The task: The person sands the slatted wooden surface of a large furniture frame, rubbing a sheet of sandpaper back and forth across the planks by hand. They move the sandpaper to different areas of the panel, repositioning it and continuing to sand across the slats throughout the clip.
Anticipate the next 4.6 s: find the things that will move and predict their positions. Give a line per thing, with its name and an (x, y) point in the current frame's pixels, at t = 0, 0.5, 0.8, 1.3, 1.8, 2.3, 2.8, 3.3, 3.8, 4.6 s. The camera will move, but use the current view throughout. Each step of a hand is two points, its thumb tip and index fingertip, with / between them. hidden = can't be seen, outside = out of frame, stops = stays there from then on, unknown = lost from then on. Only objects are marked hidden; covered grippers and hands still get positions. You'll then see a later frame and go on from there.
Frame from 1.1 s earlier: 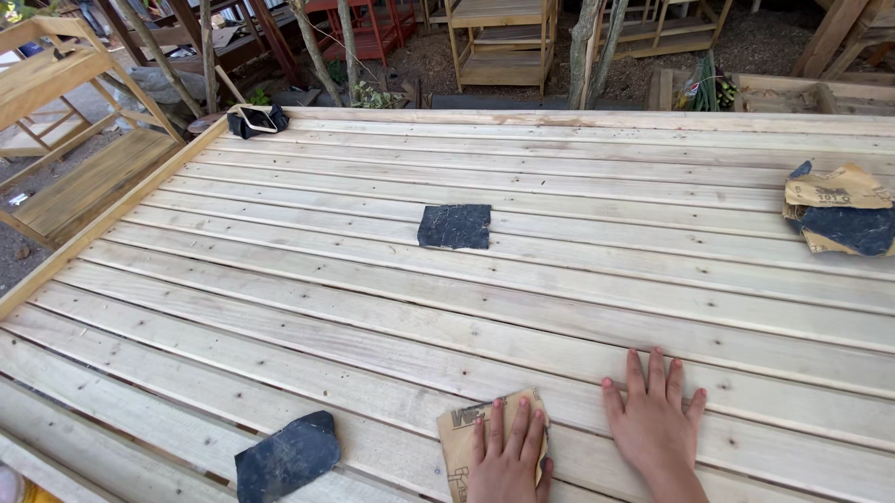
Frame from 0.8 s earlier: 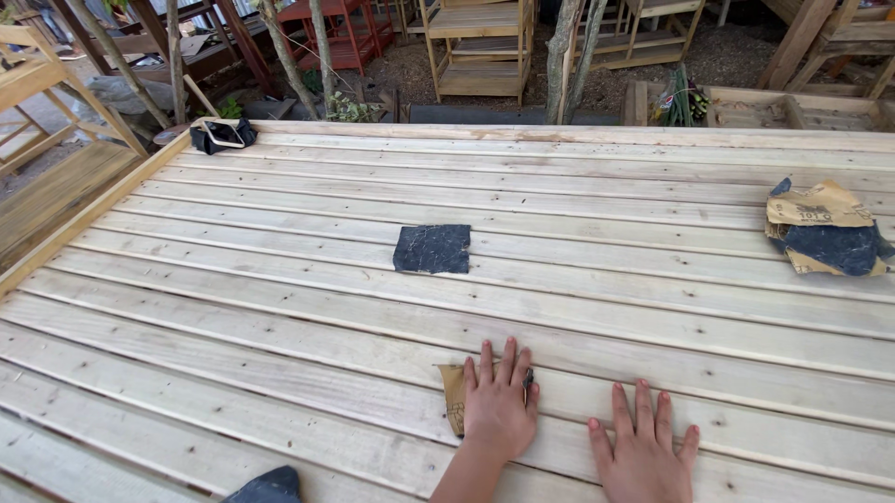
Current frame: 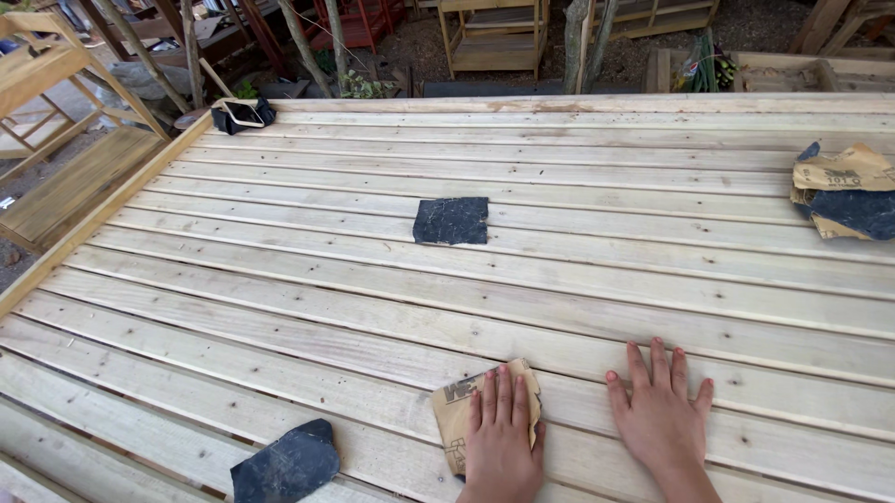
folded tan-backed sandpaper sheet: (484, 416) (518, 276) (536, 365) (555, 338) (573, 418) (588, 318) (599, 406) (647, 405) (658, 321) (554, 430)
left hand: (541, 419)/(514, 369) (569, 273)/(555, 243) (595, 382)/(584, 339) (613, 347)/(601, 307) (642, 432)/(634, 376) (650, 324)/(636, 287) (663, 420)/(662, 367) (712, 453)/(713, 389) (725, 338)/(715, 296) (613, 455)/(611, 403)
right hand: (611, 376)/(635, 343) (614, 383)/(640, 349) (624, 375)/(639, 343) (626, 381)/(634, 346) (642, 388)/(651, 350) (661, 389)/(671, 355) (709, 402)/(723, 372) (738, 384)/(745, 356) (727, 377)/(738, 350) (649, 430)/(665, 390)

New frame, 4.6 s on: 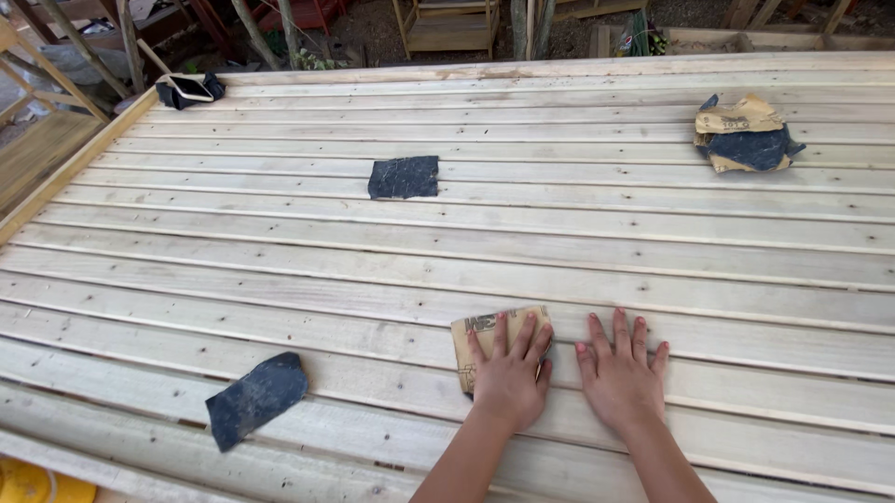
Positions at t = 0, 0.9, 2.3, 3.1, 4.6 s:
folded tan-backed sandpaper sheet: (499, 351) (421, 349) (295, 377) outside (459, 495)
left hand: (547, 364)/(547, 324) (464, 357)/(466, 321) (342, 380)/(345, 341) outside (281, 440)/(288, 406)
right hand: (580, 344)/(594, 313) (504, 375)/(519, 341) (479, 395)/(500, 362) outside/(429, 471) outside/(444, 456)

